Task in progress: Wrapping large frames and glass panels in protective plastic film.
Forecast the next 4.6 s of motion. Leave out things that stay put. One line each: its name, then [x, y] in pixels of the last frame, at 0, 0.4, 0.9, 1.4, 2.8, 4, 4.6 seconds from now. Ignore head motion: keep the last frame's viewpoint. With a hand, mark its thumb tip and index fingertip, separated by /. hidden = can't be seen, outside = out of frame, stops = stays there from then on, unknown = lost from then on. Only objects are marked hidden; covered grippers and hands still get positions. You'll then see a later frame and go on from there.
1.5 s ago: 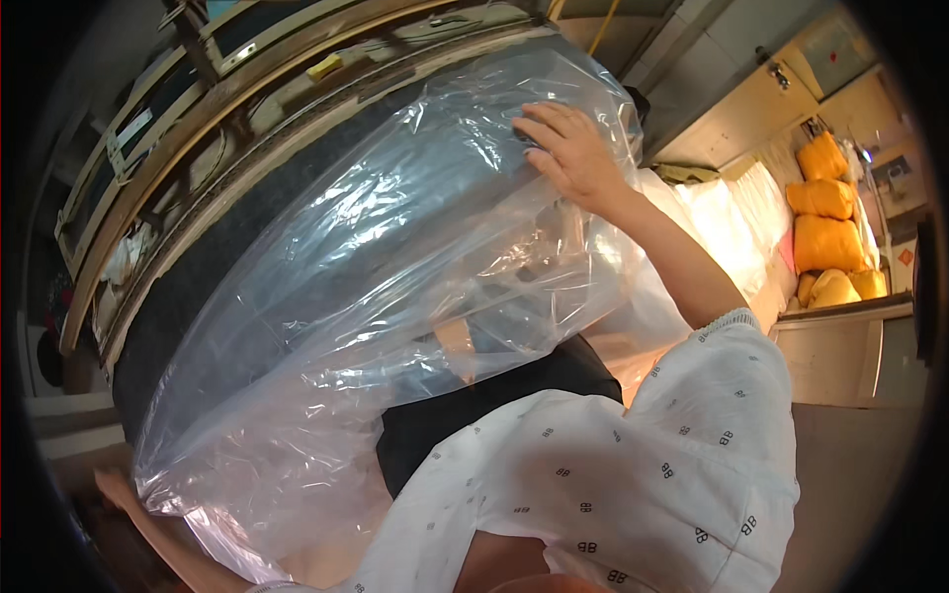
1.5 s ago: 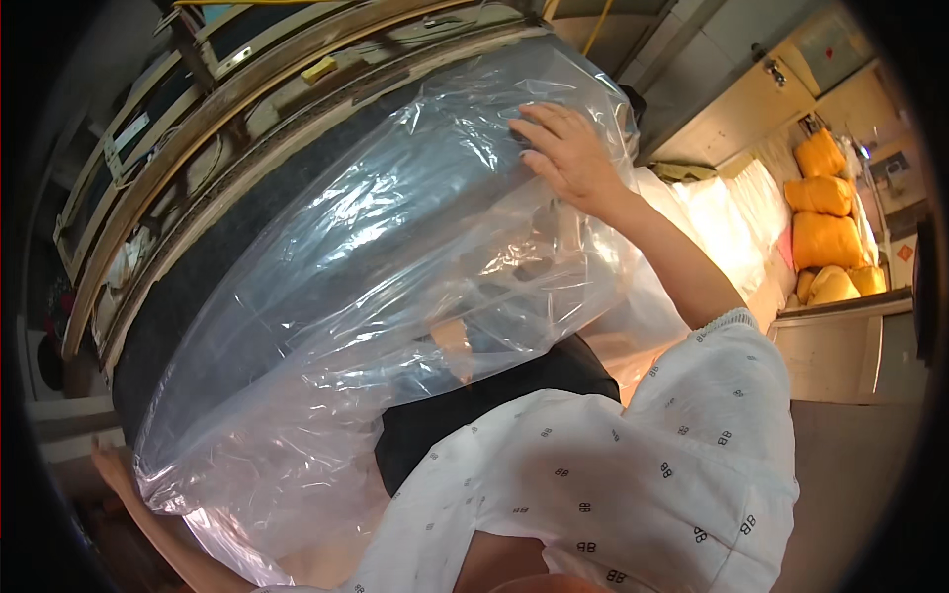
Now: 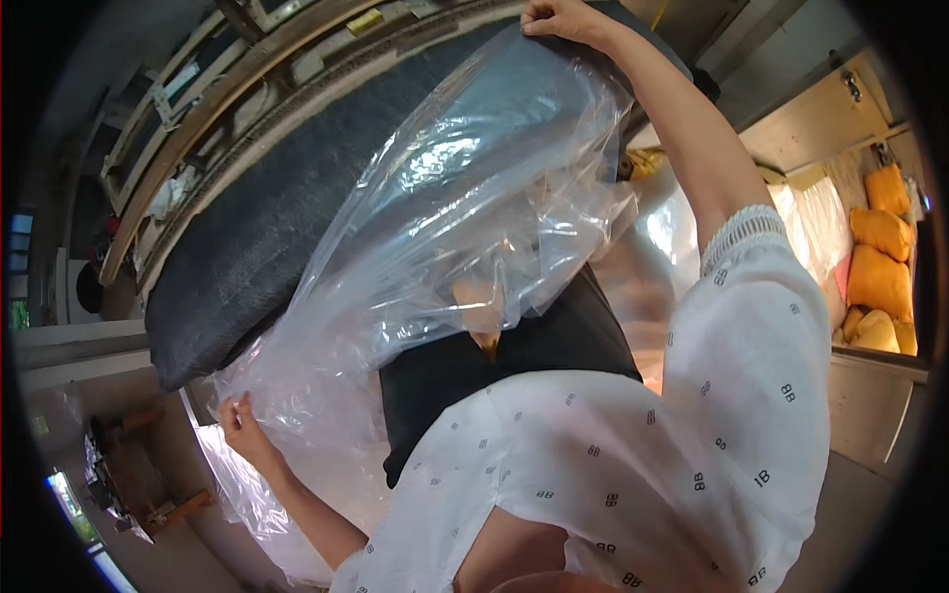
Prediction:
clear plastic film sheet: [445, 222] [384, 202] [373, 188] [377, 188] [423, 255] [339, 353] [361, 295]
clear plastic film sheet: [252, 497] [252, 497] [252, 497] [252, 497] [252, 497] [252, 497] [281, 504]
left hand: [241, 400]/[240, 397] [166, 270]/[168, 267] [176, 219]/[174, 225] [165, 238]/[165, 248] [331, 357]/[337, 354] [253, 487]/[255, 483] [338, 558]/[351, 569]
right hand: [531, 23]/[531, 22] [521, 0]/outside outside outside [561, 63]/[538, 38] [242, 265]/[237, 260] [268, 212]/[267, 214]

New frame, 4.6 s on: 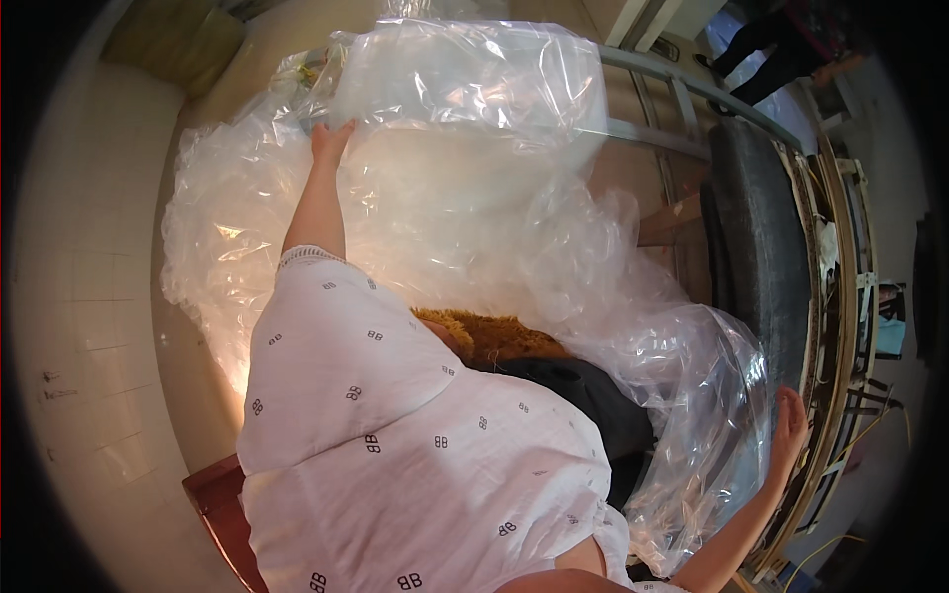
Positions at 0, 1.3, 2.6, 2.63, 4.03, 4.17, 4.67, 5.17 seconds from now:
clear plastic film sheet: [697, 400] [696, 404] [697, 433] [695, 436] [712, 401] stops
clear plastic film sheet: [460, 89] [539, 100] [538, 105] [534, 102] [671, 437] [571, 426] [694, 275] [669, 530]
left hand: [353, 122]/[326, 126] [477, 132]/[481, 144] [396, 95]/[390, 91] [389, 89]/[385, 85] [654, 488]/[782, 415] [563, 306]/[634, 233] [808, 490]/[815, 489] [715, 500]/[735, 491]
right hand: [787, 400]/[784, 389] [800, 429]/[799, 418] [771, 485]/[771, 477] [768, 487]/[769, 479] [769, 467]/[785, 441] [772, 501]/[788, 478] [801, 570]/[813, 552] unknown

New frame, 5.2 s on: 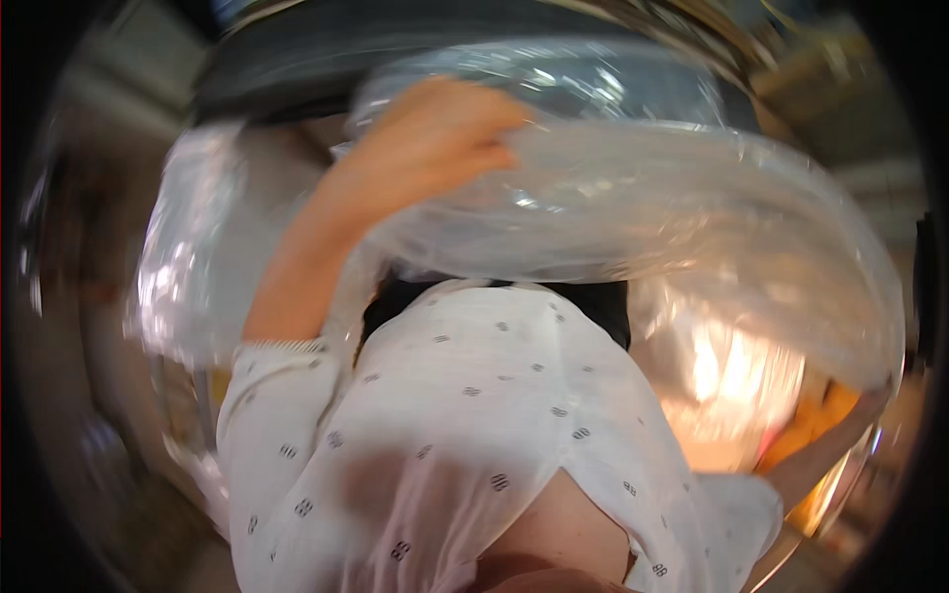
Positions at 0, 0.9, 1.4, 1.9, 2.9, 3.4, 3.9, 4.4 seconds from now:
clear plastic film sheet: [638, 200] [724, 279] [665, 200] [677, 206] [715, 241] [736, 309] [708, 256] [682, 248]
left hand: [522, 174]/[524, 134] [719, 194]/[744, 208] [639, 87]/[637, 71] [679, 115]/[670, 116] [568, 59]/[566, 64] [725, 213]/[716, 216] [733, 219]/[728, 218] [695, 156]/[690, 150]
right hand: [891, 376]/[886, 360] [747, 315]/[749, 288] [723, 293]/[722, 292] [744, 271]/[744, 273] [826, 358]/[826, 356] [751, 298]/[758, 285] [668, 280]/[686, 265] [713, 216]/[702, 216]

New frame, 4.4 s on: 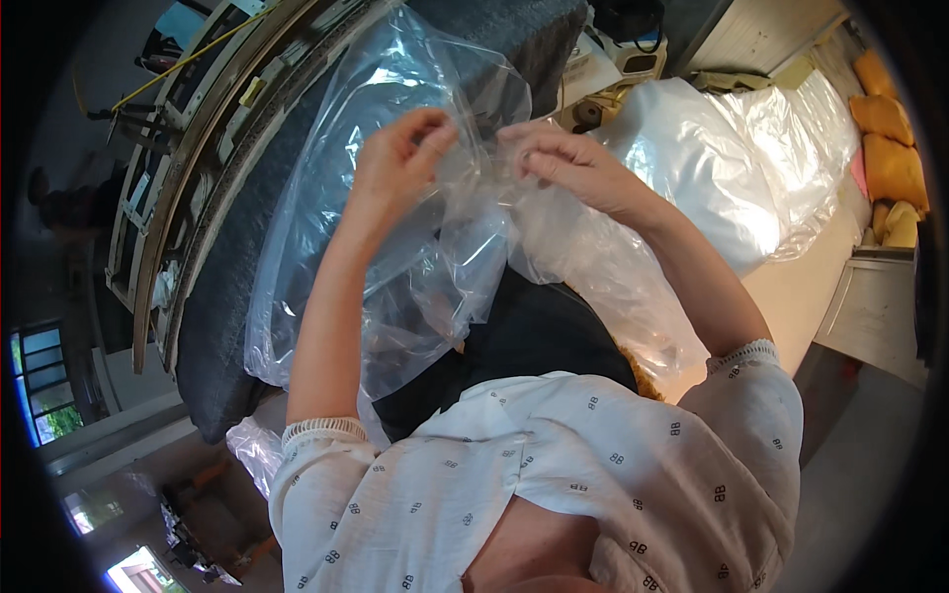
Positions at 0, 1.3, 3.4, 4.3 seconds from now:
clear plastic film sheet: [541, 230] [594, 162] [463, 168] [349, 275]
left hand: [443, 129]/[442, 122] [536, 3]/outside [197, 414]/[197, 411] [178, 375]/[178, 375]
right hand: [535, 155]/[527, 169] [652, 86]/[648, 93] unknown

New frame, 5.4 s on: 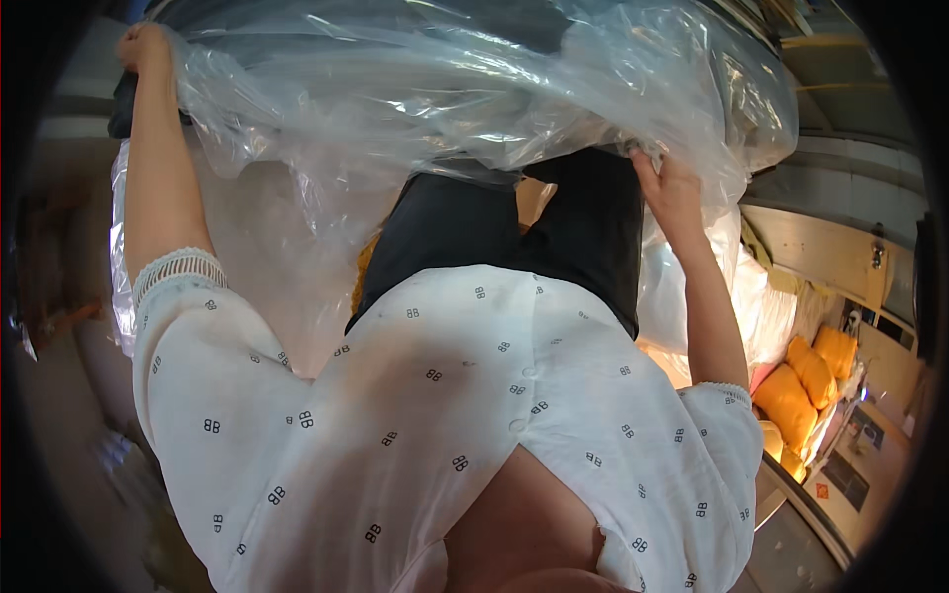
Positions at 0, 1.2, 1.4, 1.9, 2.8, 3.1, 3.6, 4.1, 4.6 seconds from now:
clear plastic film sheet: [445, 96] [552, 92] [541, 119] [542, 110] [586, 140] [577, 138] [563, 131] [541, 26] [475, 59]
left hand: [130, 33]/[135, 34] outside outside/[180, 0] outside [122, 78]/[111, 79] [123, 89]/[104, 92] [47, 168]/[51, 165] unknown
right hand: [631, 156]/[642, 156] [693, 230]/[715, 206] [789, 253]/[794, 241] [770, 251]/[775, 227] [769, 113]/[794, 103] [757, 110]/[760, 104] [747, 90]/[749, 91] [859, 72]/[851, 64] [774, 48]/[773, 48]

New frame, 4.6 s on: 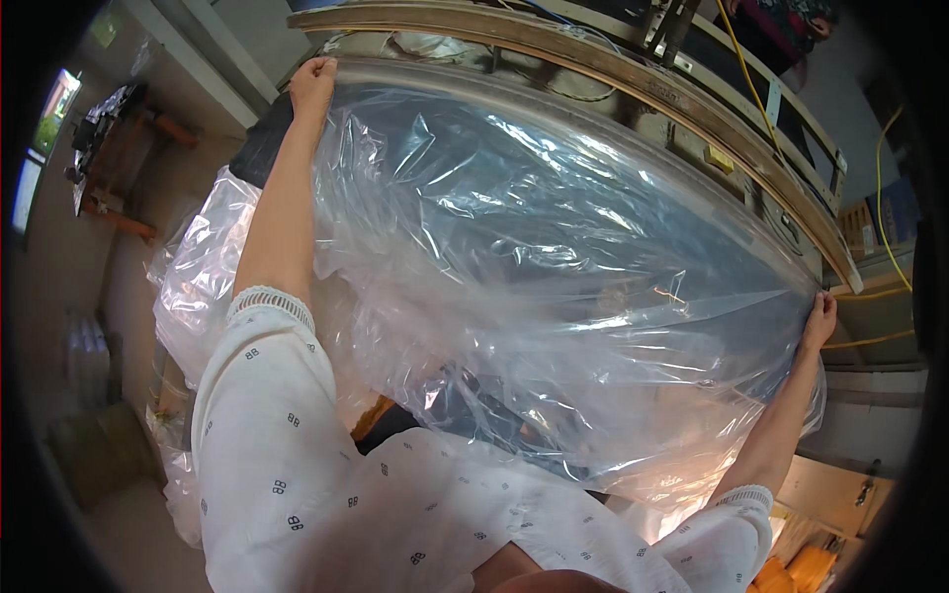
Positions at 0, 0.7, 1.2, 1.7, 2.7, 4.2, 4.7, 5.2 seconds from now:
clear plastic film sheet: [541, 282] [592, 290] [599, 288] [631, 348] [587, 381] [614, 366] [563, 333] [510, 326]
left hand: [333, 62]/[331, 62] [293, 64]/[301, 70] [299, 62]/[296, 69] [337, 33]/[339, 20] [326, 178]/[327, 171] [238, 129]/[231, 127] [298, 94]/[287, 93] [303, 74]/[295, 78]
right hand: [821, 289]/[821, 288] [821, 281]/[822, 291] [836, 292]/[822, 292] [804, 390]/[802, 382] [722, 362]/[725, 360] [788, 364]/[799, 350] [815, 334]/[824, 338] [515, 482]/[520, 455]

